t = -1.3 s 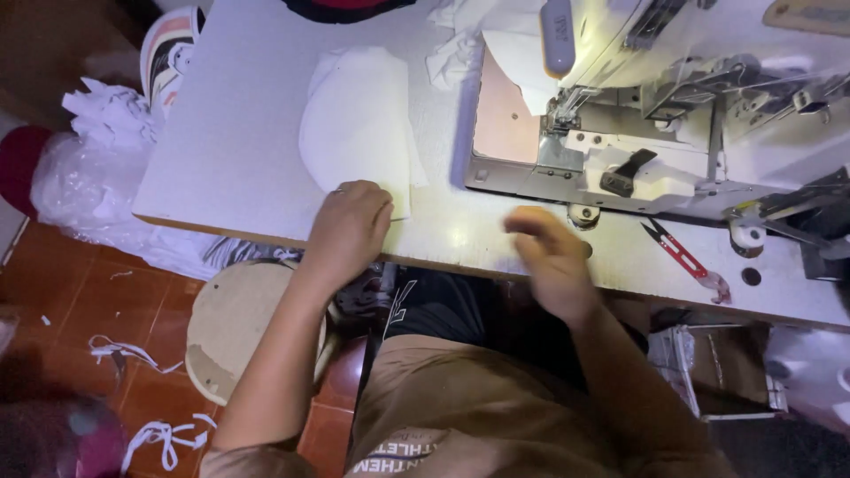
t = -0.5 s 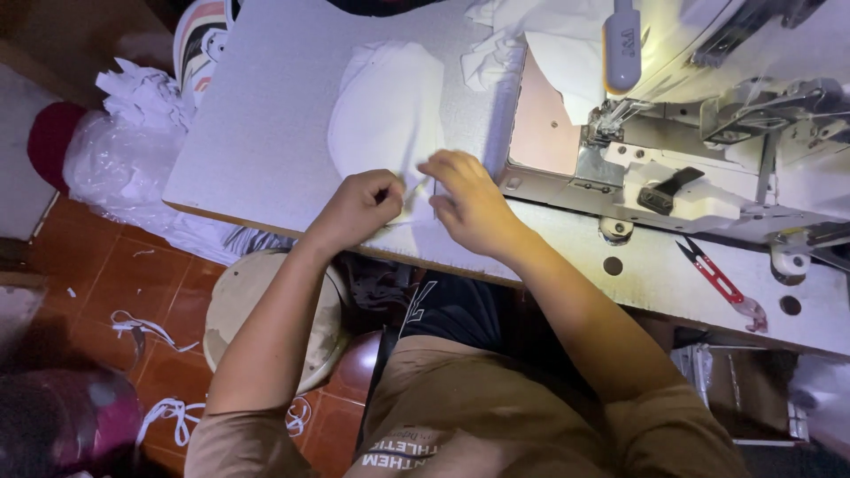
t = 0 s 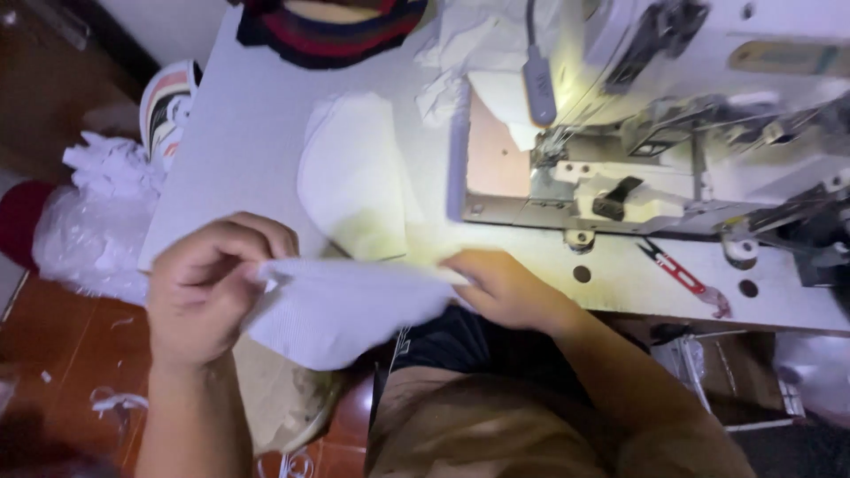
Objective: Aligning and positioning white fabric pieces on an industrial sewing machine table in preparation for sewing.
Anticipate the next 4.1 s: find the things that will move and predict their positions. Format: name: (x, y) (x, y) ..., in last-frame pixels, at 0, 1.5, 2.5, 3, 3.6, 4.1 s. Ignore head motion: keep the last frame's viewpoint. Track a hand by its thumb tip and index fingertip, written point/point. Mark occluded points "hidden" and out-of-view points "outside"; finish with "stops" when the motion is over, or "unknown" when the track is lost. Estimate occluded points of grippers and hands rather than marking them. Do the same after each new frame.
white fabric sleeve piece: (348, 305) (561, 266) (553, 263) (550, 269) (529, 256) (553, 247)
left hand: (277, 267)/(285, 271) (478, 290)/(471, 290) (483, 292)/(477, 281) (478, 272)/(475, 280) (550, 184)/(545, 185) (604, 219)/(569, 176)
right hand: (457, 276)/(436, 263) (576, 303)/(576, 301) (576, 292)/(571, 291) (546, 314)/(543, 309) (542, 280)/(532, 281) (557, 276)/(547, 279)

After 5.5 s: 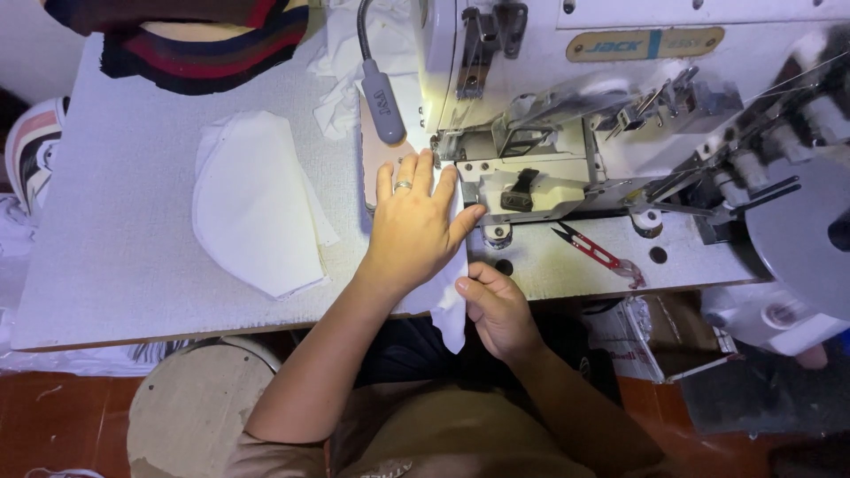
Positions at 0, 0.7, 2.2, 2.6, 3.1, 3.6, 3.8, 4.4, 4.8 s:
white fabric sleeve piece: (446, 258) (432, 235) (413, 218) (412, 215) (423, 229) (420, 193) (420, 166) (395, 118) (391, 106)
left hand: (485, 206)/(453, 168) (418, 184)/(420, 173) (446, 321)/(445, 314) (439, 330)/(448, 321) (431, 253)/(422, 222) (421, 187)/(406, 166) (414, 160)/(408, 136) (386, 98)/(396, 76) (300, 194)/(297, 201)
right hand: (459, 279)/(452, 280) (457, 291)/(450, 294) (457, 313)/(454, 315) (453, 315)/(449, 320) (453, 339)/(444, 331) (454, 273)/(446, 268) (450, 236)/(444, 235) (441, 201)/(441, 178) (448, 281)/(456, 256)

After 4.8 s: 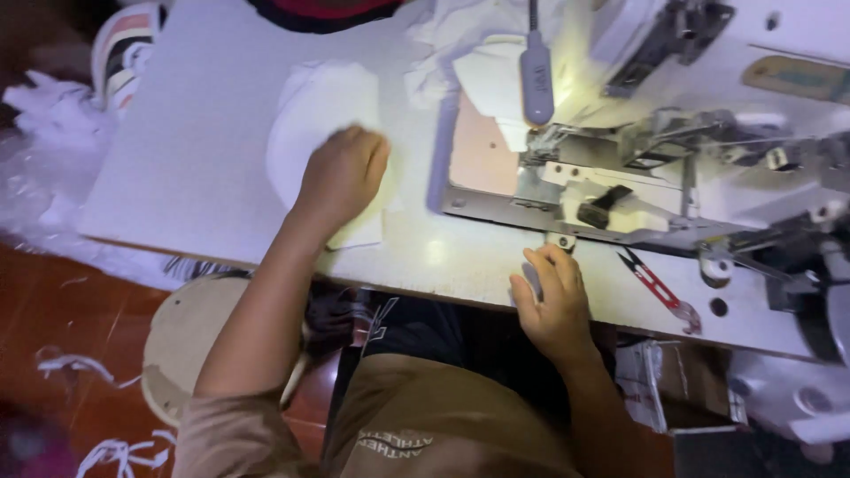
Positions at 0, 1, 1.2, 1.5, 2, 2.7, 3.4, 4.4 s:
white fabric sleeve piece: (323, 139) (325, 148) (328, 150) (326, 157) (499, 254) (537, 272) stops
left hand: (387, 153)/(379, 159) (362, 236)/(359, 242) (350, 229)/(352, 239) (341, 254)/(343, 260) (417, 236)/(420, 240) (445, 277)/(444, 275) (456, 298)/(450, 290) (459, 297)/(454, 281)
right hand: (512, 276)/(526, 253) (430, 287)/(427, 264) (407, 255)/(403, 232) (364, 214)/(339, 191) (590, 284)/(587, 271) (615, 306)/(623, 289) (545, 315)/(547, 305) (555, 298)/(546, 297)

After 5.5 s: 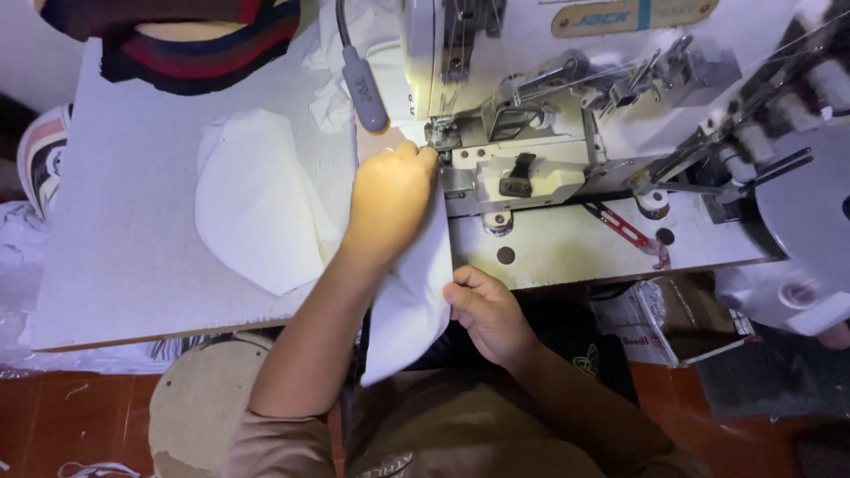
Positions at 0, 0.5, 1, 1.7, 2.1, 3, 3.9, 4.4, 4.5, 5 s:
white fabric sleeve piece: (412, 266) (438, 248) (441, 229) (433, 233) (416, 217) (407, 210) (401, 205) (411, 211) (414, 203) (407, 153)
left hand: (416, 167)/(422, 176) (474, 212)/(442, 175) (476, 192)/(439, 156) (451, 181)/(430, 159) (404, 158)/(410, 142) (420, 284)/(424, 256) (438, 310)/(442, 303) (417, 218)/(405, 207) (417, 209)/(404, 193) (406, 152)/(398, 130)
right hand: (447, 288)/(445, 292) (456, 283)/(453, 285) (459, 264)/(456, 263) (449, 270)/(445, 273) (444, 250)/(441, 250) (452, 283)/(455, 294) (445, 293)/(448, 281) (442, 311)/(434, 304) (443, 299)/(434, 293) (442, 216)/(436, 216)

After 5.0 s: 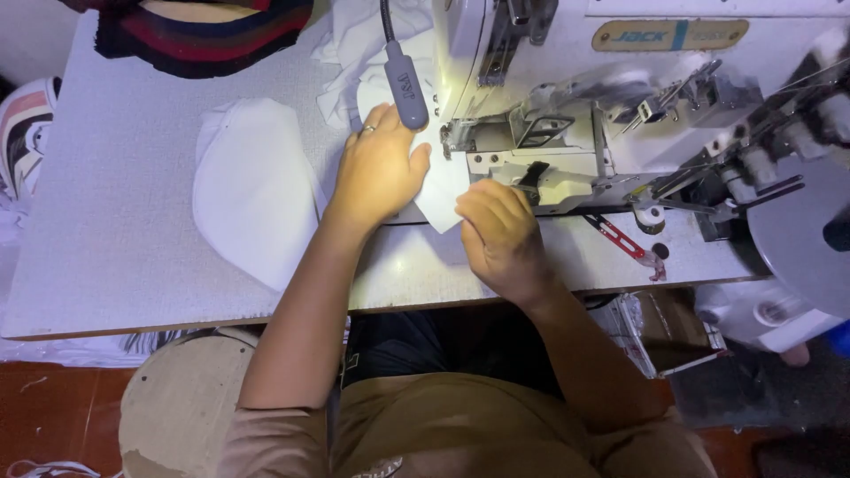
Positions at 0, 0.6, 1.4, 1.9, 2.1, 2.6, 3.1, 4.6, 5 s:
white fabric sleeve piece: (429, 149) (410, 96) (403, 94) stops
white fabric sleeve piece: (255, 193) (255, 193) (256, 190) (248, 191) (285, 323) (463, 256) (480, 259) (486, 261) (470, 258)
left hand: (427, 148)/(419, 126) (392, 102)/(404, 86) (304, 278)/(300, 281) (274, 290)/(277, 299) (202, 337)/(209, 342) (393, 289)/(393, 286) (411, 317)/(411, 290) (420, 309)/(416, 308) (406, 259)/(412, 261)
right hand: (466, 213)/(460, 212) (456, 197)/(458, 180) (401, 289)/(399, 271) (297, 241)/(268, 225) (343, 281)/(323, 270) (528, 293)/(528, 273) (500, 317)/(509, 282) (483, 299)/(493, 284) (475, 295)/(475, 299)

